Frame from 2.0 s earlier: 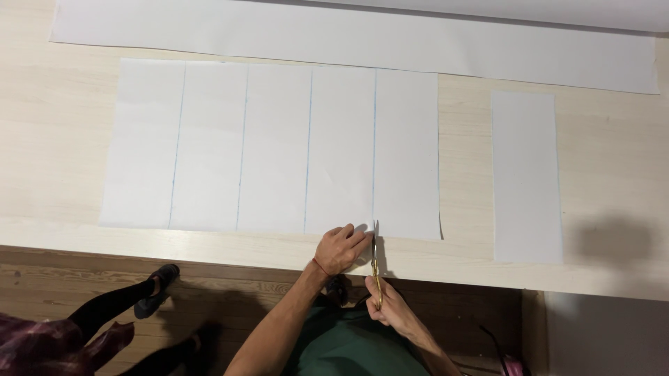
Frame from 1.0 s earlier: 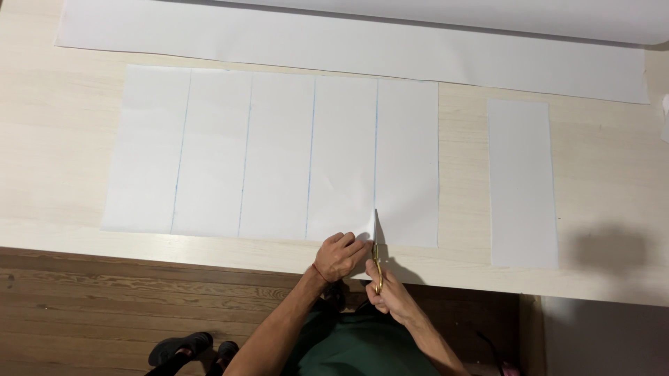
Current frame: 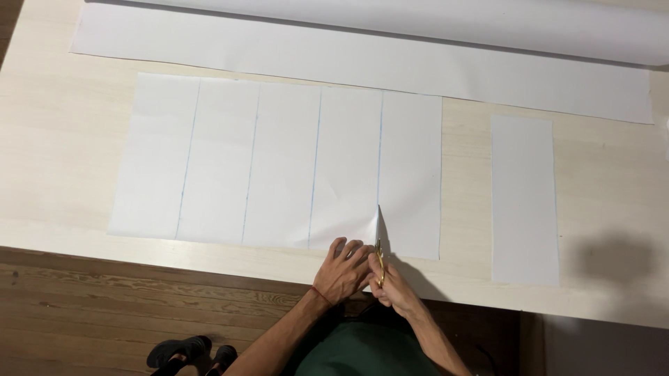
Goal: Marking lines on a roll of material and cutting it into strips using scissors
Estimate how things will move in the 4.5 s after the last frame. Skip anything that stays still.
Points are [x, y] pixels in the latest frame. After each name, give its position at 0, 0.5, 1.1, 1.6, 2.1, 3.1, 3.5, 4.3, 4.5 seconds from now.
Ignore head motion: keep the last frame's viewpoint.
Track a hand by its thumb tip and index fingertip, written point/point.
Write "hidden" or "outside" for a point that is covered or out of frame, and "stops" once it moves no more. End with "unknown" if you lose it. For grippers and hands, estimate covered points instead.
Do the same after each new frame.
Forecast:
gold-handled scissors: [379, 248] [380, 228] [379, 203] [381, 204] [382, 186] [388, 141] [389, 129] [514, 200] [513, 211]
white sheet with blue lines: [282, 164] [283, 165] [281, 166] [285, 172] [285, 174] [286, 172] [287, 170] [257, 171] [257, 171]
left hand: [378, 272]/[374, 254] [380, 275]/[376, 253] [380, 277]/[375, 253] [377, 284]/[376, 265] [378, 285]/[378, 263] [378, 284]/[378, 264] [377, 284]/[378, 264] [416, 263]/[415, 256] [427, 249]/[429, 245]
right hand: [369, 256]/[362, 275] [368, 237]/[375, 257] [366, 211]/[379, 230] [369, 211]/[378, 231] [372, 191]/[364, 206] [377, 144]/[377, 162] [378, 131]/[375, 149] [497, 201]/[480, 213] [493, 217]/[491, 224]

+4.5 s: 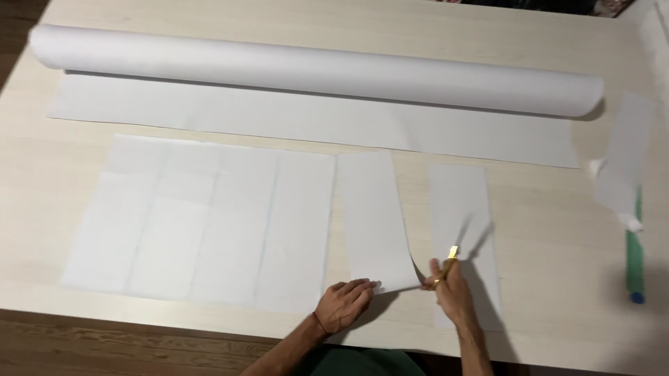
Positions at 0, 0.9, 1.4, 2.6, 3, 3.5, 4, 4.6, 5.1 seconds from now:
gold-handled scissors: [453, 254] [524, 299] [519, 301] [529, 282] [518, 230] [540, 239] [439, 265] [279, 348] [280, 335]
white strip of material: [374, 222] [458, 247] [464, 248] [466, 246] [465, 247] [465, 241] stops
left hand: [369, 295]/[371, 291] [474, 316]/[462, 270] [456, 275]/[445, 231] [454, 272]/[441, 230] [454, 273]/[438, 234] [430, 275]/[421, 240] [260, 313]/[252, 270] [268, 298]/[261, 286] [274, 302]/[271, 294]
right hand: [432, 261]/[436, 267] [493, 309]/[509, 302] [493, 312]/[506, 319] [502, 287]/[513, 283] [494, 237]/[504, 237] [518, 236]/[521, 244] [441, 279]/[418, 282] [269, 364]/outside [266, 350]/[275, 368]

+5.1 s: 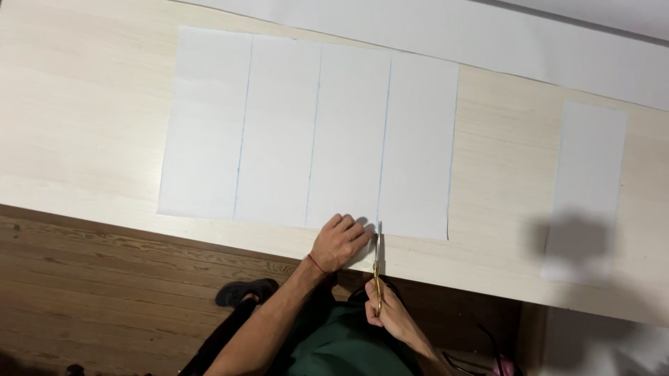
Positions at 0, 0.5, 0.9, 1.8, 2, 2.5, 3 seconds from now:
gold-handled scissors: [377, 269] [378, 267] [379, 264] [381, 236] [384, 234] [382, 228] [382, 209]
left hand: [374, 237]/[372, 227] [373, 236]/[377, 228] [371, 233]/[377, 226] [369, 237]/[374, 232] [368, 241]/[372, 237] [381, 258]/[375, 235] [386, 262]/[379, 232]
right hand: [366, 283]/[371, 300] [367, 280]/[371, 296] [369, 279]/[367, 293] [372, 250]/[358, 257] [374, 246]/[357, 247] [372, 241]/[359, 245] [371, 220]/[375, 242]

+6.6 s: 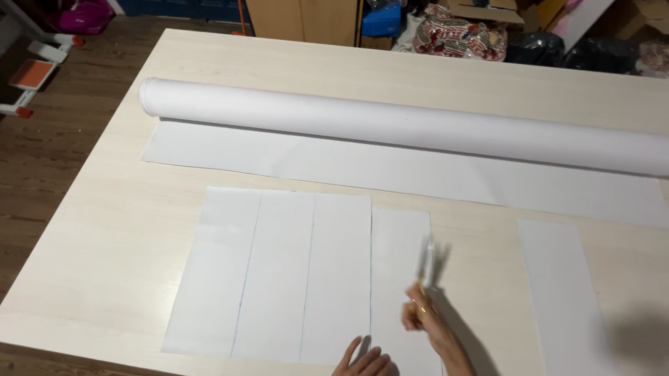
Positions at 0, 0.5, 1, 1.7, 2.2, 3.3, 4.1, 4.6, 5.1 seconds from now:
gold-handled scissors: [422, 282] [473, 317] [596, 336] [613, 339] [645, 359] [637, 333] [445, 353] outside outside
white sheet with blue lines: [279, 274] [276, 268] [276, 268] [276, 268] [276, 268] [276, 268] [371, 290] [371, 280] [371, 281]
white strip of material: [402, 289] [415, 290] [519, 299] [562, 305] [566, 306] stops
left hand: [388, 362]/[388, 365] outside/[422, 364] outside/[509, 345] [541, 362]/[561, 357] [539, 356]/[561, 354] [364, 329]/[361, 308] outside/[384, 330] [399, 371]/[392, 346] [406, 373]/[391, 354]
right hand: [412, 285]/[408, 306] [441, 334]/[472, 324] [558, 344]/[573, 349] [582, 353]/[594, 357] [607, 370]/outside [610, 336]/[606, 348] [445, 366]/[431, 375] outside outside

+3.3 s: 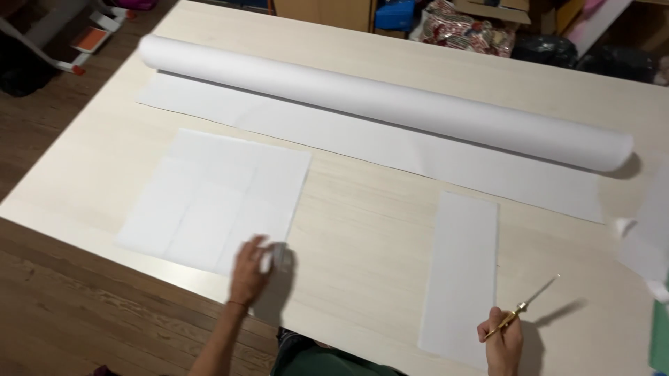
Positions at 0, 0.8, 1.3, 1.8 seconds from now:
gold-handled scissors: [520, 308] [335, 293] [303, 348] [307, 342]
white sheet with blue lines: [217, 201] [280, 225] [283, 219] [284, 220]
left hand: [275, 263]/[275, 244] [290, 306]/[287, 263] [290, 298]/[290, 277] [296, 301]/[289, 285]
right hand: [494, 307]/[491, 319] [330, 301]/[321, 310] [293, 360]/outside [296, 357]/[299, 375]

